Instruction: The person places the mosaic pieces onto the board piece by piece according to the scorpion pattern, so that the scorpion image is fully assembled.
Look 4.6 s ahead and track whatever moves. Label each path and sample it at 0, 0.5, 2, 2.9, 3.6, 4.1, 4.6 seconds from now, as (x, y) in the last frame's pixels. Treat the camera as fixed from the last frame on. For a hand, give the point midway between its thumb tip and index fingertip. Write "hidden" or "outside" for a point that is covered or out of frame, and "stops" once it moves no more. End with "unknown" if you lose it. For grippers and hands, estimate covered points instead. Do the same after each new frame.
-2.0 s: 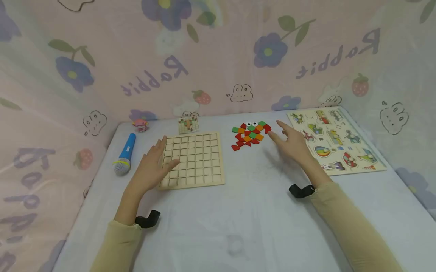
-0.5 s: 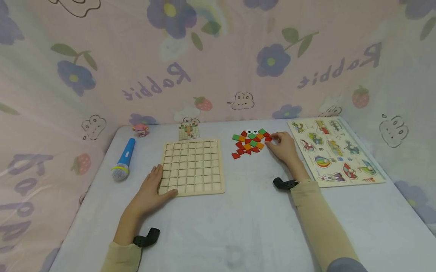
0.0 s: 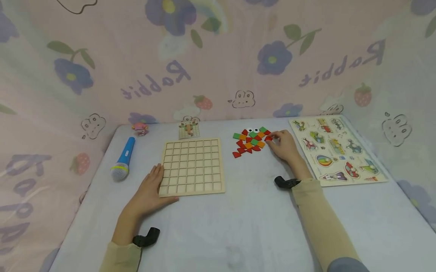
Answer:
red quarter-circle mosaic piece: (269, 138) (270, 139) (219, 143) (215, 147) stops
right hand: (271, 139) (271, 140) (217, 145) (215, 148) (215, 148) (230, 132) (275, 126)

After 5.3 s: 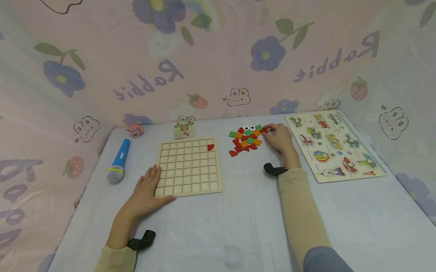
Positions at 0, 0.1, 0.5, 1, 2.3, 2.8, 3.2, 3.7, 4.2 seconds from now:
red quarter-circle mosaic piece: (264, 131) (264, 131) (266, 131) (264, 131) (209, 137) (201, 141) stops
right hand: (266, 129) (266, 130) (270, 128) (269, 130) (212, 137) (203, 141) (205, 141) (206, 142) (207, 137)

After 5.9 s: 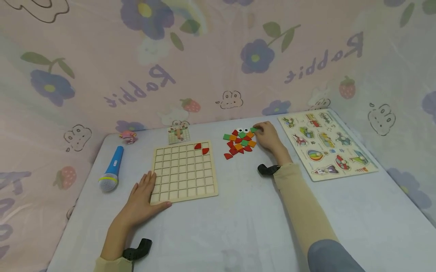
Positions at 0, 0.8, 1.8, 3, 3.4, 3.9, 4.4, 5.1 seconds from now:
green square mosaic piece: (254, 130) (246, 129) (200, 144) (198, 152) stops
right hand: (257, 129) (248, 129) (201, 144) (200, 152) (200, 151) (210, 139) (247, 126) (250, 129)

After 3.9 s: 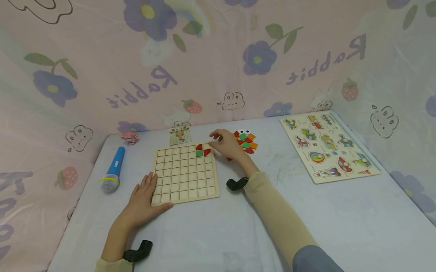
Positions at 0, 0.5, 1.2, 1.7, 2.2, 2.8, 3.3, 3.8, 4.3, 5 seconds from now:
white eye mosaic piece: (247, 131) (247, 131) (249, 130) (250, 130) (240, 125) (206, 139) (192, 144) (191, 147) stops
right hand: (212, 140) (249, 128) (252, 130) (253, 130) (241, 125) (207, 140) (193, 145) (191, 147) (191, 148) (193, 144)

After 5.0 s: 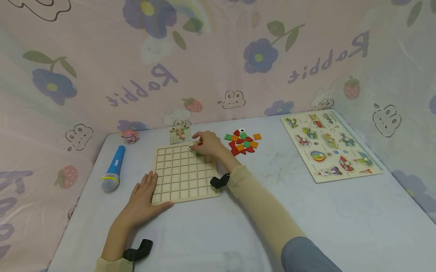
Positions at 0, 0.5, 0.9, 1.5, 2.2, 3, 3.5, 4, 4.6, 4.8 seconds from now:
red quarter-circle mosaic piece: (249, 135) (249, 135) (249, 135) (250, 138) (249, 137) (250, 137) (250, 137) (250, 134) (222, 137) (203, 141)
right hand: (193, 143) (221, 134) (250, 129) (252, 137) (252, 137) (252, 137) (252, 137) (252, 135) (223, 137) (204, 142)

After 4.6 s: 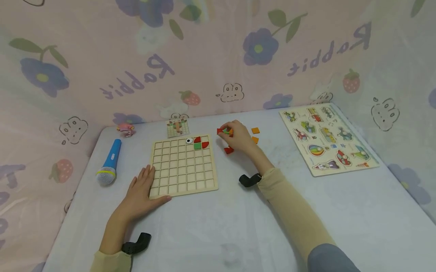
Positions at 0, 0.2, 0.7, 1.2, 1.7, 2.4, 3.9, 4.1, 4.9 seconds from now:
red quarter-circle mosaic piece: (220, 131) (201, 135) (191, 145) stops
right hand: (221, 131) (202, 137) (191, 145) (191, 147) (190, 147) (194, 140) (245, 123) stops

